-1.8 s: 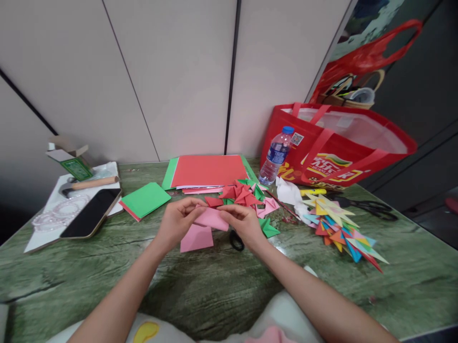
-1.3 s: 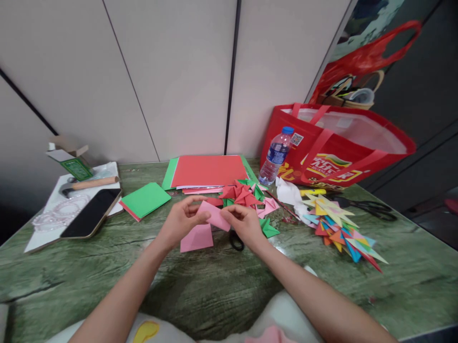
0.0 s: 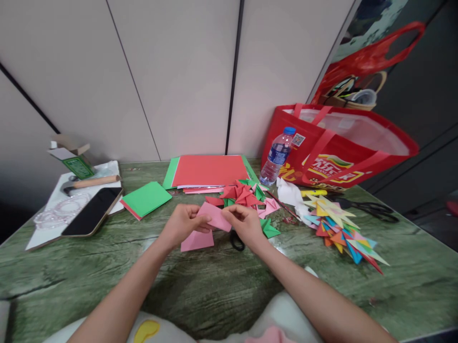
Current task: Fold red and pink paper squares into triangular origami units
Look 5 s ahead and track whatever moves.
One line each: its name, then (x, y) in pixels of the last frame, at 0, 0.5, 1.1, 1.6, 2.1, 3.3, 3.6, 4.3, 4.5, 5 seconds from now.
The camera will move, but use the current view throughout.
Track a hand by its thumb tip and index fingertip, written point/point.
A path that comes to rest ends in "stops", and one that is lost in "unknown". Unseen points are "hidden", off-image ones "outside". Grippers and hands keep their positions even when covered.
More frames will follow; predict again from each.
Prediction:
pink origami paper: (215, 216) (214, 222) (214, 222) (214, 221) (214, 220) (215, 210) (209, 208) (214, 210) stops
left hand: (217, 219)/(216, 219) (211, 213)/(211, 209) (211, 212)/(211, 211) (214, 221)/(214, 206) (213, 222)/(217, 218) (215, 218)/(216, 208) (206, 217)/(208, 207) (213, 220)/(214, 202) (210, 215)/(208, 192) (208, 214)/(209, 192)
right hand: (223, 213)/(222, 217) (221, 216)/(219, 219) (221, 216)/(217, 218) (221, 216)/(219, 219) (220, 215)/(218, 213) (219, 217)/(221, 208) (222, 214)/(221, 205) (222, 217)/(225, 201) (224, 215)/(225, 202) (226, 212)/(231, 195)

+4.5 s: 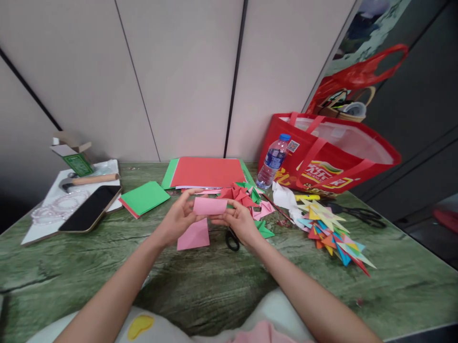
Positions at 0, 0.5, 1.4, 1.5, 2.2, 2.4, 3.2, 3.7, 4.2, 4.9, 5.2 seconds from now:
pink origami paper: (210, 207) (212, 207) (214, 215) (212, 213) (214, 210) (217, 211) (217, 210) (217, 210) (217, 210) (216, 211) (213, 214)
right hand: (220, 214)/(222, 202) (222, 212)/(227, 196) (215, 227)/(213, 219) (209, 234)/(211, 221) (212, 224)/(213, 220) (212, 221)/(215, 221) (214, 220)/(219, 214) (214, 221)/(219, 214) (214, 222)/(217, 215) (215, 222)/(217, 214) (213, 227)/(216, 217)

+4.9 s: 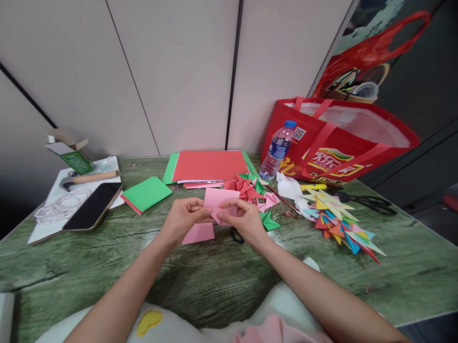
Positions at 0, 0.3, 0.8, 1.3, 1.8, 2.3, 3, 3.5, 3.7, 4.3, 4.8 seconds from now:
pink origami paper: (220, 204) (216, 207) (216, 201) (218, 202) (214, 196) (208, 198) (216, 238) (215, 222) (213, 224) (212, 225) (212, 229)
left hand: (215, 210)/(212, 210) (217, 218)/(215, 211) (219, 213)/(220, 210) (222, 212)/(221, 212) (215, 207)/(215, 204) (208, 209)/(209, 208) (212, 232)/(203, 233) (216, 215)/(216, 222) (216, 215)/(212, 222) (213, 217)/(209, 225) (215, 219)/(211, 228)
right hand: (219, 215)/(221, 207) (217, 220)/(220, 210) (219, 215)/(224, 209) (222, 215)/(228, 202) (223, 213)/(228, 198) (230, 207)/(232, 193) (218, 212)/(214, 211) (224, 208)/(224, 209) (224, 211)/(217, 205) (218, 214)/(219, 205) (217, 220)/(218, 215)

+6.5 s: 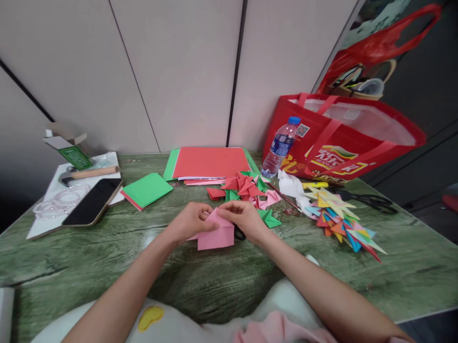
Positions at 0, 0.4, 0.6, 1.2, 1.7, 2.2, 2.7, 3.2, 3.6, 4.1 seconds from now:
left hand: (220, 228)/(216, 224) (223, 220)/(213, 226) (223, 219)/(211, 227) (223, 219)/(209, 227) (221, 224)/(204, 224) (223, 223)/(207, 228) (223, 223)/(211, 230) (224, 226)/(206, 229) (218, 213)/(205, 222) (219, 216)/(205, 222)
right hand: (220, 212)/(219, 212) (220, 210)/(220, 210) (220, 210)/(220, 211) (218, 212)/(218, 214) (216, 216)/(217, 216) (216, 216)/(217, 215) (216, 217)/(217, 216) (217, 211)/(223, 220) (218, 214)/(217, 214) (218, 213)/(219, 214)

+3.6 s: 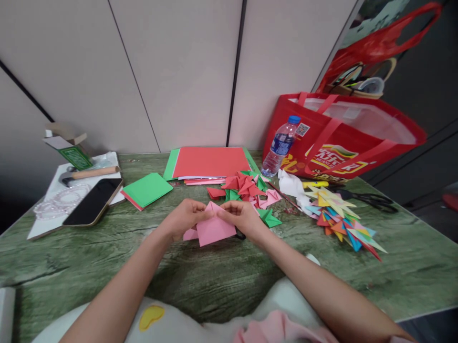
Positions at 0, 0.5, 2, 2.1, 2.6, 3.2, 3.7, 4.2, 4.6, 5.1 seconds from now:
pink origami paper: (215, 226) (215, 227) (220, 238) (222, 238) (219, 232) (215, 233) (207, 207) (216, 202) (220, 194) (225, 192)
left hand: (218, 212)/(205, 222) (219, 216)/(206, 222) (224, 224)/(214, 232) (225, 227)/(213, 233) (221, 221)/(211, 225) (217, 208)/(212, 215) (201, 191)/(199, 194) (216, 206)/(219, 201) (216, 207)/(216, 200) (221, 207)/(222, 203)
right hand: (218, 213)/(217, 214) (218, 213)/(219, 213) (217, 217)/(220, 219) (218, 218)/(224, 220) (218, 213)/(220, 216) (221, 215)/(221, 220) (224, 205)/(223, 198) (228, 205)/(226, 206) (226, 208)/(225, 206) (228, 203)/(227, 206)

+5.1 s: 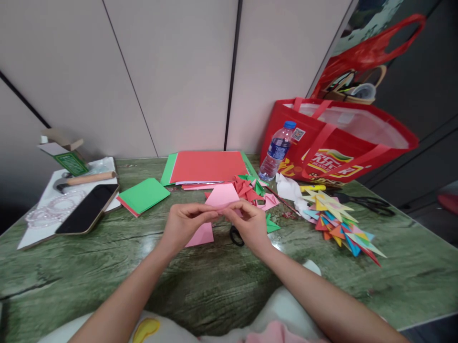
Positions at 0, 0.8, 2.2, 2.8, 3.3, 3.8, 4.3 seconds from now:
left hand: (218, 214)/(219, 210) (217, 210)/(217, 196) (213, 207)/(212, 199) (213, 207)/(212, 200) (214, 209)/(210, 191) (214, 210)/(215, 212) (216, 209)/(215, 207)
right hand: (225, 210)/(224, 212) (226, 209)/(226, 213) (221, 211)/(226, 219) (223, 209)/(226, 215) (223, 210)/(233, 209) (221, 213)/(227, 210) (224, 209)/(226, 210)

